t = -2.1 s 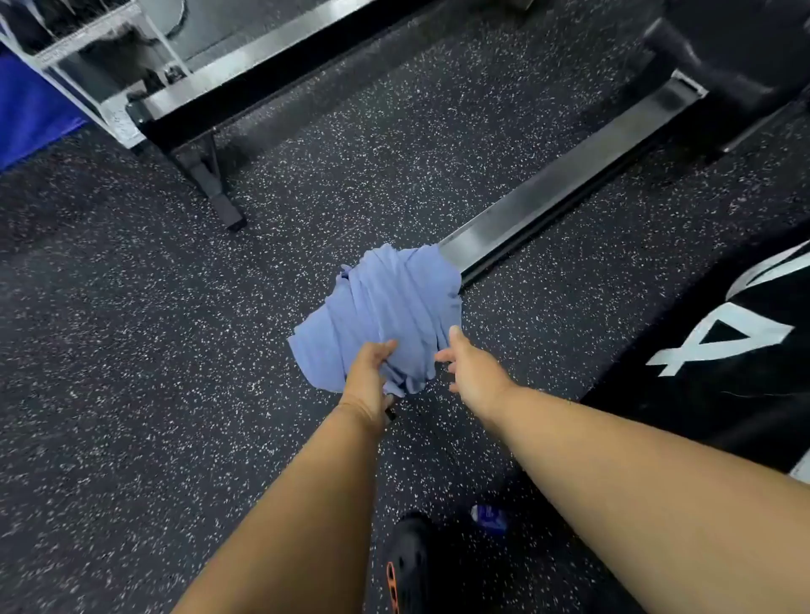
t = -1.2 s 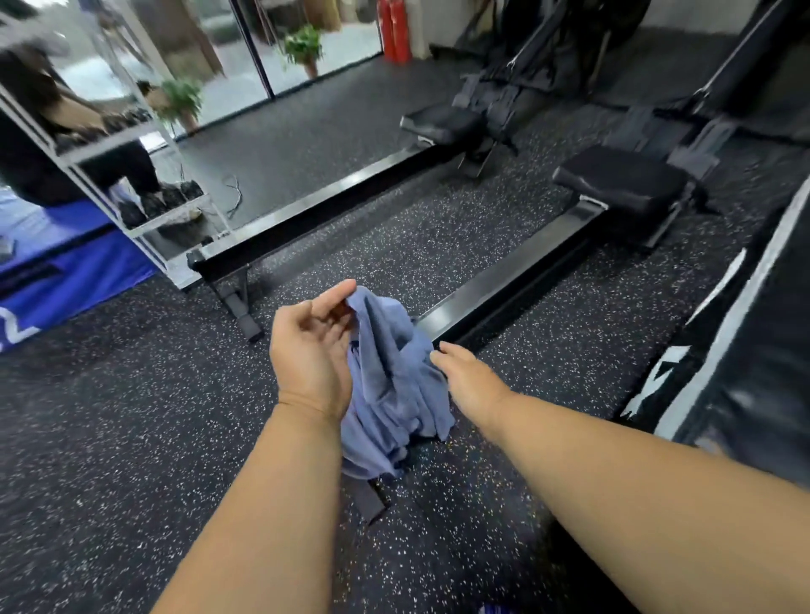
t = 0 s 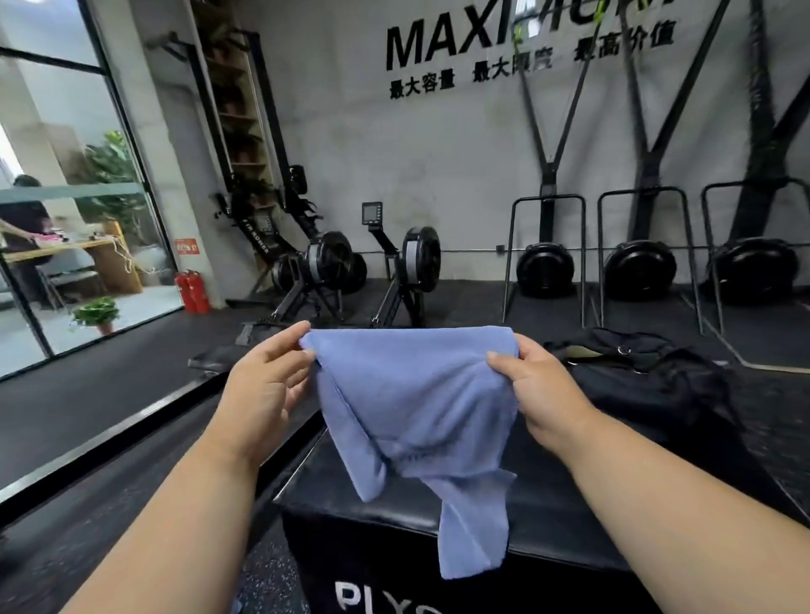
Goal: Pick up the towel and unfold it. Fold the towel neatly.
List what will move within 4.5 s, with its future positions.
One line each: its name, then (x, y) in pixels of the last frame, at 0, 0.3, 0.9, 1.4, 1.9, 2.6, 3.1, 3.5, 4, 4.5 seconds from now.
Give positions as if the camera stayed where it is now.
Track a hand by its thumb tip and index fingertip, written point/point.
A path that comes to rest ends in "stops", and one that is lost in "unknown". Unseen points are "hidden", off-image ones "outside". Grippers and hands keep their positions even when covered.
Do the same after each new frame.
blue microfiber towel: (424, 415) (453, 391) (456, 304) (461, 326) (475, 469) (480, 492) (483, 510) (484, 520) (481, 513) (472, 436)
left hand: (314, 356)/(311, 329) (357, 337)/(344, 308) (374, 271)/(354, 239) (348, 269)/(342, 221) (406, 436)/(398, 410) (408, 461)/(400, 439) (412, 550)/(409, 546) (422, 560)/(416, 572) (418, 513)/(411, 528) (409, 407)/(405, 415)
right hand: (489, 359)/(478, 347) (514, 334)/(505, 313) (521, 260)/(510, 225) (534, 244)/(526, 200) (506, 431)/(535, 393) (540, 476)/(521, 458) (568, 542)/(560, 505) (566, 549)/(576, 546) (572, 546)/(576, 540) (528, 392)/(537, 398)

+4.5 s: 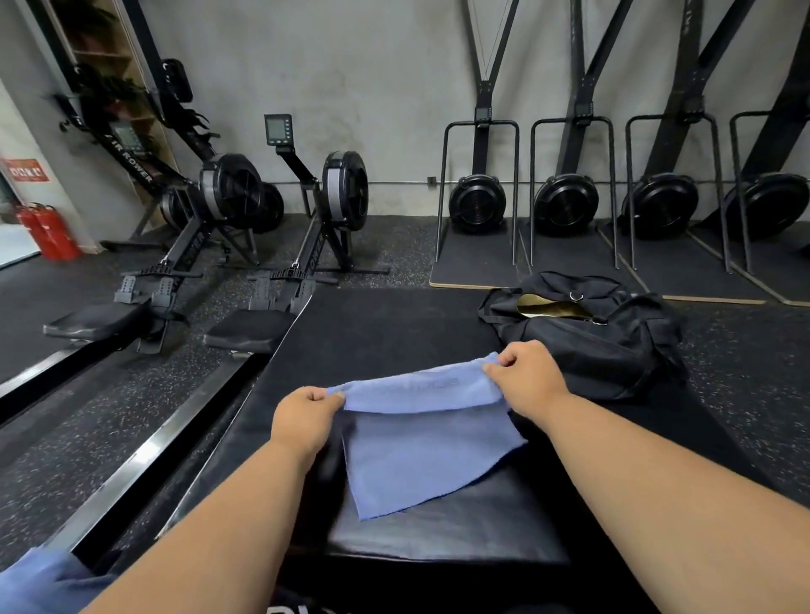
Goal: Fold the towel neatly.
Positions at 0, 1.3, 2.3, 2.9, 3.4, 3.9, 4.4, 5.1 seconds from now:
blue microfiber towel: (424, 428) (440, 449) (440, 447) (449, 470) (434, 485) (400, 437) (378, 341) (398, 499)
left hand: (340, 395)/(334, 406) (377, 505)/(377, 519) (383, 505)/(377, 510) (369, 515)/(363, 514) (321, 451)/(322, 436) (279, 359)/(277, 369) (259, 232)/(270, 239) (309, 582)/(294, 591)
right hand: (491, 367)/(503, 375) (532, 452)/(523, 435) (524, 449)/(536, 457) (549, 471)/(550, 458) (549, 405)/(533, 392) (515, 342)/(504, 354) (485, 235)/(480, 252) (509, 538)/(501, 542)

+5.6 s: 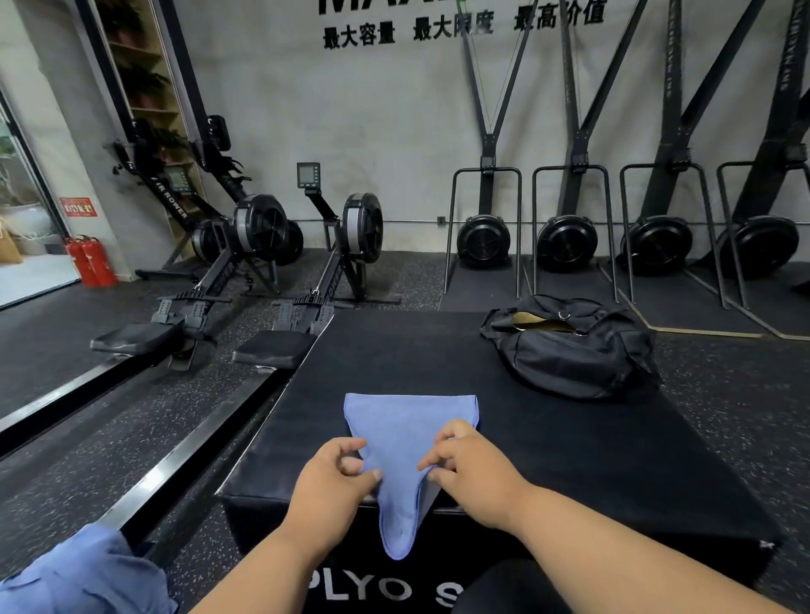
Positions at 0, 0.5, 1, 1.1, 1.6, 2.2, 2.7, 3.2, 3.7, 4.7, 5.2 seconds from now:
blue microfiber towel: (405, 446) (392, 447) (370, 469) (363, 471) (342, 474) (294, 486) (283, 497) (283, 495) (338, 455) (446, 452) (440, 453)
left hand: (378, 477)/(368, 449) (379, 483)/(369, 459) (319, 488)/(305, 460) (306, 492)/(294, 464) (272, 491)/(256, 467) (202, 531)/(201, 520) (187, 552)/(184, 539) (185, 550)/(182, 539) (236, 474)/(232, 449) (429, 455)/(409, 423) (364, 460)/(346, 437)
right hand: (428, 472)/(419, 473) (387, 473)/(385, 470) (430, 500)/(413, 474) (439, 498)/(430, 474) (453, 468)/(450, 469) (352, 395)/(351, 401) (331, 409)/(325, 414) (327, 414)/(335, 420) (414, 381)/(418, 394) (465, 458)/(468, 425) (508, 449)/(522, 423)

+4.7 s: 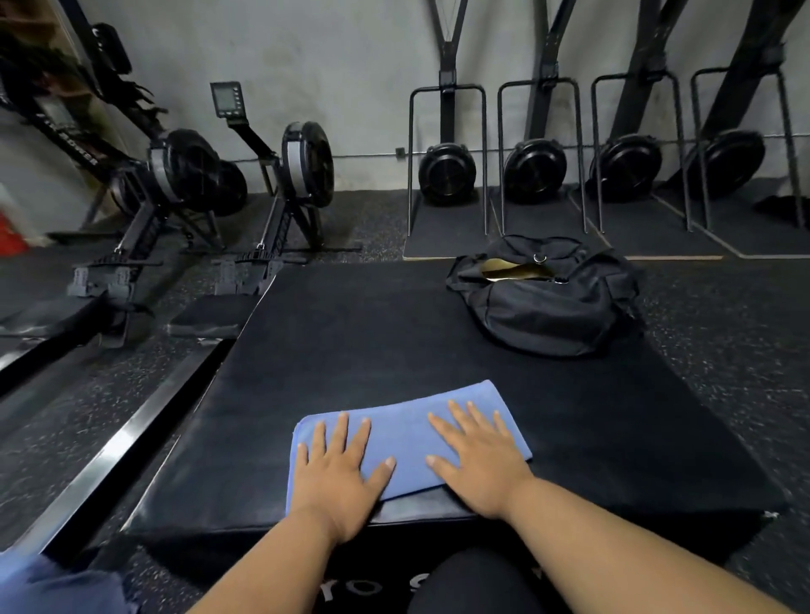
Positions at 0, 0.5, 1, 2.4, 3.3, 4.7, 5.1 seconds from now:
blue microfiber towel: (408, 446) (401, 447) (403, 449) (410, 437) (420, 452) (419, 474) (421, 474)
left hand: (386, 454)/(362, 414) (306, 469)/(284, 439) (307, 514)/(305, 473) (359, 529)/(363, 498) (384, 482)/(380, 488) (377, 522)/(350, 534) (358, 559)/(379, 533)
right hand: (430, 452)/(433, 409) (481, 436)/(496, 400) (489, 441)/(518, 438) (405, 510)/(405, 517) (465, 471)/(452, 475) (464, 523)/(493, 533) (463, 528)/(487, 522)

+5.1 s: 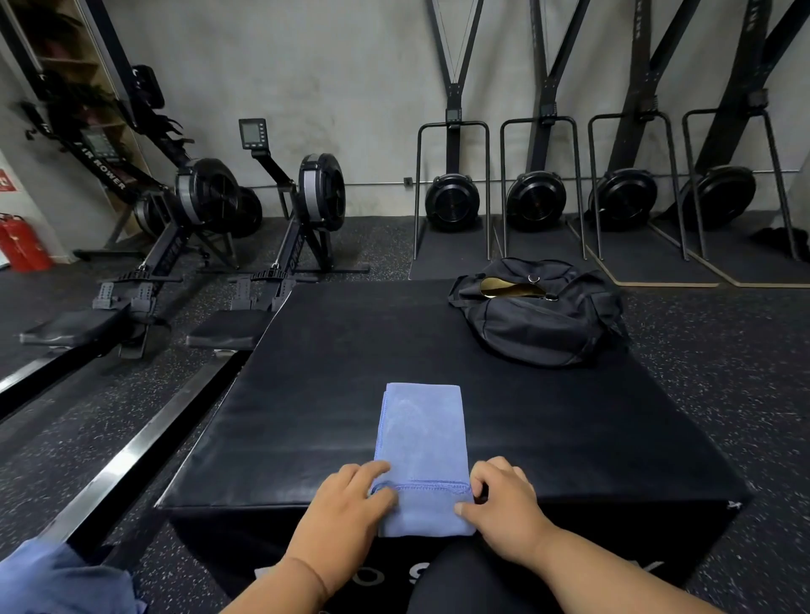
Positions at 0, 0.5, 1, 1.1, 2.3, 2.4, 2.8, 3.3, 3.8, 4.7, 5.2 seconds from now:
left hand: (366, 532)/(385, 507) (369, 579)/(397, 508) (382, 497)/(368, 509) (383, 497)/(372, 508) (385, 478)/(377, 498) (384, 477)/(383, 495) (380, 471)/(379, 454) (380, 462)/(371, 445) (387, 526)/(399, 464) (383, 436)/(368, 445) (412, 443)/(406, 424)
right hand: (459, 505)/(480, 499) (479, 521)/(447, 478) (464, 496)/(446, 481) (457, 507)/(446, 472) (454, 481)/(440, 465) (453, 488)/(441, 467) (446, 465)/(472, 486) (448, 470)/(444, 443) (450, 508)/(438, 458) (450, 431)/(458, 443) (450, 429)/(452, 432)

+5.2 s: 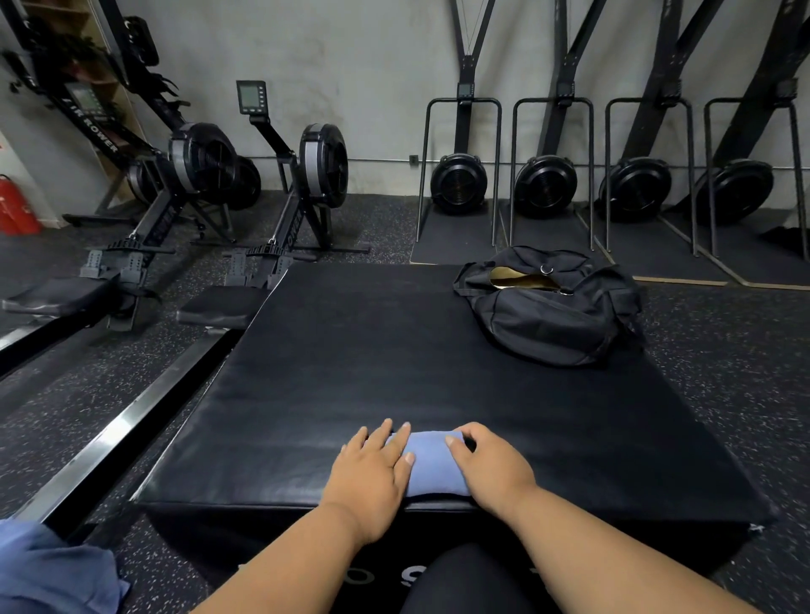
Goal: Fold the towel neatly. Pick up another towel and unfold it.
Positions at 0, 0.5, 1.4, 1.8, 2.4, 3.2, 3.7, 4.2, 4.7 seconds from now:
blue microfiber towel: (429, 463) (423, 463) (523, 430) (609, 401) (616, 390) (593, 357) stops
left hand: (412, 447)/(406, 423) (402, 448)/(396, 415) (449, 440)/(429, 421) (453, 432)/(431, 396) (454, 433)/(432, 401) (453, 430)/(433, 399) (452, 433)/(430, 400) (433, 452)/(415, 418) (163, 553)/(150, 531)
right hand: (454, 432)/(455, 435) (442, 449)/(435, 420) (557, 422)/(562, 404) (648, 389)/(648, 375) (595, 418)/(598, 379) (568, 371)/(578, 342) (576, 406)/(583, 363) (506, 450)/(500, 414) (287, 527)/(289, 473)

